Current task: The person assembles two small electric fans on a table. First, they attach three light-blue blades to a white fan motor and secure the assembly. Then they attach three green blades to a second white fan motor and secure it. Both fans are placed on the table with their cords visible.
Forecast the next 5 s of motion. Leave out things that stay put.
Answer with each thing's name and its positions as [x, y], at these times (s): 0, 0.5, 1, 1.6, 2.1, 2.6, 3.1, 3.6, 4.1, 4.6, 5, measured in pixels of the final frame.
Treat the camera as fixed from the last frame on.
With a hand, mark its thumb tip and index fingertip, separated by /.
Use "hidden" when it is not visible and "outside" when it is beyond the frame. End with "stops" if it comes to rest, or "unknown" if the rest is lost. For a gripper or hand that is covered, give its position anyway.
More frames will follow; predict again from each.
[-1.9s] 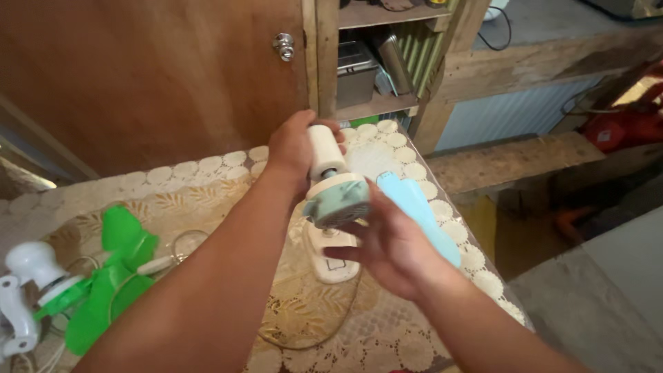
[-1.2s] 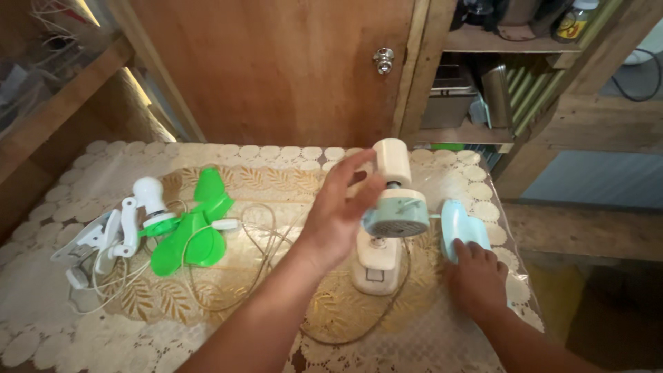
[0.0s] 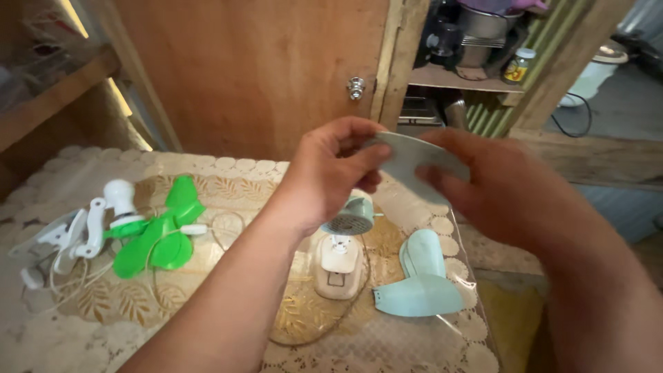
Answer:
white clip fan body with light-blue hub: [349, 220] [357, 211] [357, 213] [352, 213] [347, 211] [349, 212] [348, 213] [346, 204] [351, 211] [355, 215] [355, 215]
light-blue fan blade: [420, 166] [429, 217] [446, 226] [448, 224] [440, 222] [400, 251] stops
light-blue fan blade: [418, 296] [418, 296] [418, 296] [418, 296] [418, 296] [418, 296] [418, 296] [418, 296] [418, 296] [419, 309] [435, 292]
left hand: [388, 145]/[389, 136] [368, 234]/[359, 184] [365, 234]/[365, 194] [364, 235]/[364, 194] [369, 234]/[364, 197] [344, 197]/[335, 178] [358, 152]/[364, 171] [356, 146]/[368, 168] [359, 147]/[365, 167] [303, 179]/[322, 197] [341, 280]/[342, 284]
right hand: [432, 177]/[433, 157] [441, 235]/[429, 216] [435, 231]/[416, 217] [429, 236]/[411, 217] [410, 229]/[399, 219] [367, 250]/[382, 193] [353, 228]/[345, 189] [349, 213]/[345, 180] [449, 152]/[454, 134] [442, 299]/[472, 285] [461, 286]/[462, 282]

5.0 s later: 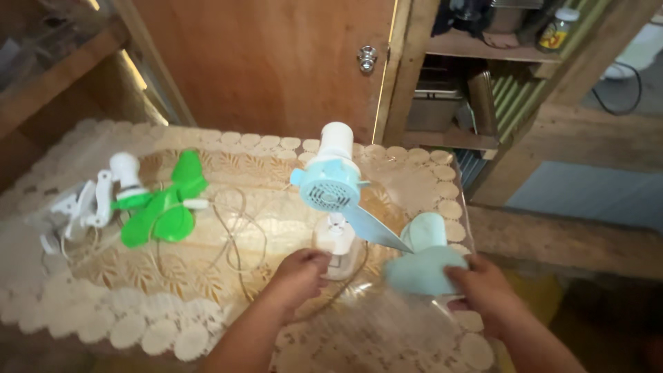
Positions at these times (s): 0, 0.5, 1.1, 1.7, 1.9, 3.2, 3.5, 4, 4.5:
light-blue fan blade: [425, 271] [502, 238] [451, 199] [427, 184] [428, 187] [418, 200] stops
light-blue fan blade: [427, 232] [427, 232] [427, 232] [427, 232] [427, 232] [427, 232] [424, 245] [443, 248] [410, 259]
left hand: [324, 255]/[326, 259] [426, 279]/[401, 237] [415, 210]/[413, 204] [343, 208]/[342, 161] [344, 208]/[345, 163] [343, 207]/[349, 168] [342, 207]/[346, 166] [343, 208]/[348, 165] [344, 209]/[351, 164]
right hand: [450, 267]/[452, 263] [546, 228]/[525, 221] [457, 220]/[452, 194] [412, 191]/[408, 184] [411, 194]/[405, 185] [470, 231]/[473, 239] [410, 290]/[425, 265] [451, 273]/[453, 271] [430, 277]/[428, 277]

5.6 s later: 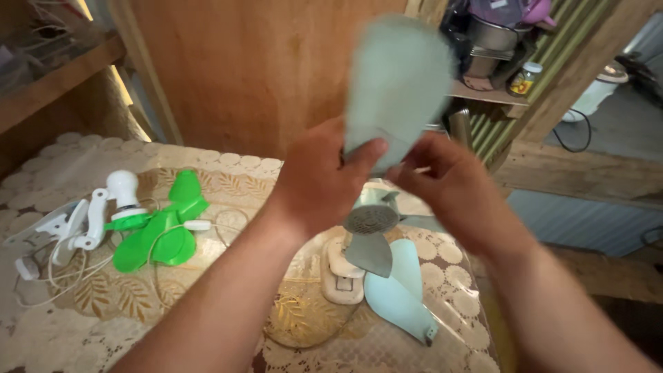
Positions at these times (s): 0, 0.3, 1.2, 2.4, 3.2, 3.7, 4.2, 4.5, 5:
white clip fan body with light-blue hub: [368, 218] [368, 218] [368, 209] [364, 203] [372, 205] [372, 208] [371, 209] [367, 211] [367, 214]
light-blue fan blade: [397, 91] [506, 103] [482, 140] [448, 124] [471, 155] [492, 147] [490, 144] [465, 157] [465, 157]
left hand: [383, 146]/[386, 133] [414, 156]/[408, 151] [382, 222]/[369, 183] [385, 216]/[378, 183] [378, 219]/[360, 187] [375, 222]/[370, 187] [373, 222]/[368, 187] [367, 227]/[362, 191] [330, 241]/[323, 219]
right hand: [392, 174]/[388, 167] [439, 155]/[429, 150] [439, 171]/[436, 162] [416, 170]/[408, 164] [495, 143]/[504, 113] [430, 191]/[426, 198] [416, 198]/[399, 200] [381, 306]/[373, 292] [396, 328]/[421, 305]

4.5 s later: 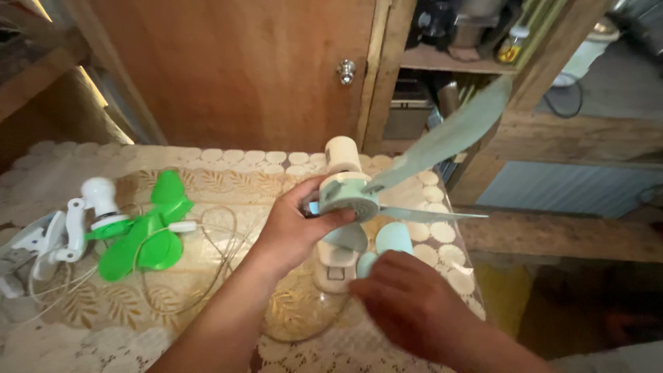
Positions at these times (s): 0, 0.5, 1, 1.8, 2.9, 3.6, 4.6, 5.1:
light-blue fan blade: [367, 265] [385, 281] [504, 208] [258, 85] [260, 129] [249, 128] [256, 129] [255, 137]
left hand: [349, 217]/[342, 179] [313, 233]/[305, 210] [282, 179]/[284, 170] [286, 106]/[301, 106] [288, 152]/[294, 140] [280, 153]/[276, 131] [311, 176]/[306, 162] [319, 182]/[311, 179]
right hand: [368, 297]/[359, 284] [391, 310]/[416, 285] [499, 229]/[508, 224] [382, 220]/[392, 196] [348, 219]/[373, 204] stops

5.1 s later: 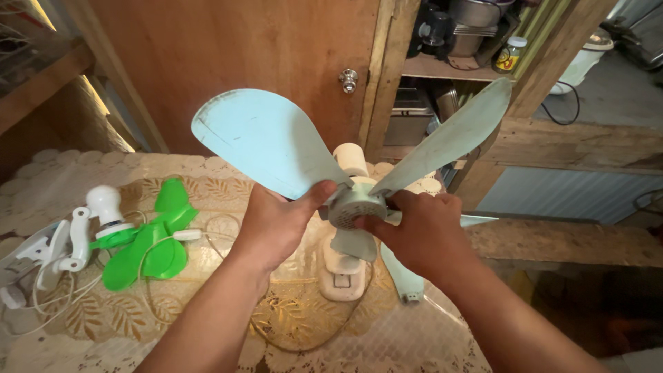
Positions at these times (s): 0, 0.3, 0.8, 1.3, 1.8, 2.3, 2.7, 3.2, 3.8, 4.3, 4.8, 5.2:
light-blue fan blade: [469, 221] [469, 221] [469, 221] [483, 209] [477, 181] [428, 210] stops
light-blue fan blade: [452, 138] [452, 138] [452, 138] [445, 117] stops
light-blue fan blade: [267, 142] [266, 159] [271, 142] [285, 116] [277, 156] [278, 173] stops
light-blue fan blade: [404, 274] [404, 274] [404, 274] [404, 274] [404, 274] [404, 274] [404, 263] [400, 288] [406, 330] [280, 284] [293, 266] [284, 269]
left hand: [333, 185]/[324, 183] [333, 192]/[326, 187] [322, 244]/[324, 199] [342, 227]/[344, 218] [342, 225]/[343, 201] [328, 256]/[323, 220] [361, 245]/[326, 208] [362, 323]/[362, 305] [395, 306]/[393, 287] [290, 260]/[299, 229] [298, 248]/[308, 235] [308, 234]/[306, 230]
right hand: [358, 224]/[385, 212] [360, 227]/[386, 216] [363, 222]/[383, 202] [375, 215]/[388, 199] [376, 220]/[393, 194] [437, 260]/[443, 246] [399, 293]/[428, 280] [416, 326]/[424, 305] [419, 288]/[417, 272] [376, 214]/[386, 181] [379, 212]/[390, 187] [377, 214]/[388, 188]

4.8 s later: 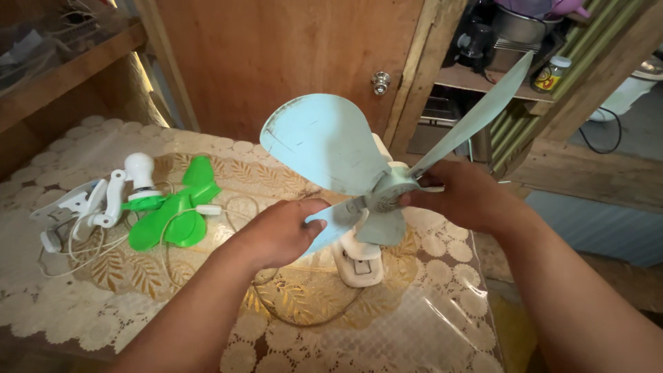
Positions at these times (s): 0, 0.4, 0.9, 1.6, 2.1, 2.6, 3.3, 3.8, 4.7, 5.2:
white clip fan body with light-blue hub: [390, 193] [388, 195] [388, 196] [386, 193] [384, 192] [399, 194] [382, 202] [376, 164] [386, 146] [375, 151]
light-blue fan blade: [382, 228] [382, 228] [382, 228] [387, 233] [379, 244] [386, 237] [376, 249] [330, 181] [340, 173] [331, 168]
light-blue fan blade: [433, 189] [433, 189] [433, 189] [518, 181] [435, 201] [453, 188] [465, 206] [463, 203] [480, 236] [455, 222]
light-blue fan blade: [479, 116] [479, 116] [479, 116] [473, 107] [472, 108] [498, 113] [476, 110] [466, 36] [552, 5] [526, 10]
light-blue fan blade: [324, 142] [324, 142] [324, 142] [324, 116] [327, 106] [351, 106] [309, 115] [364, 31] outside outside
light-blue fan blade: [324, 228] [315, 229] [317, 232] [335, 209] [324, 210] [328, 201] [298, 221] [307, 82] [280, 36] [283, 48]
left hand: [322, 225]/[332, 215] [333, 213]/[331, 210] [333, 221]/[337, 202] [380, 138]/[386, 142] [356, 139]/[358, 149] [327, 284]/[328, 273] [327, 311]/[321, 280] [290, 234]/[280, 232] [273, 209]/[324, 208] [287, 215]/[334, 217]
right hand: [402, 201]/[415, 181] [400, 204]/[412, 182] [399, 209]/[420, 189] [405, 197]/[411, 182] [404, 195]/[413, 186] [421, 197]/[438, 174] [355, 238]/[354, 229] [344, 196]/[354, 197] [339, 190]/[339, 179] [345, 184]/[352, 189]

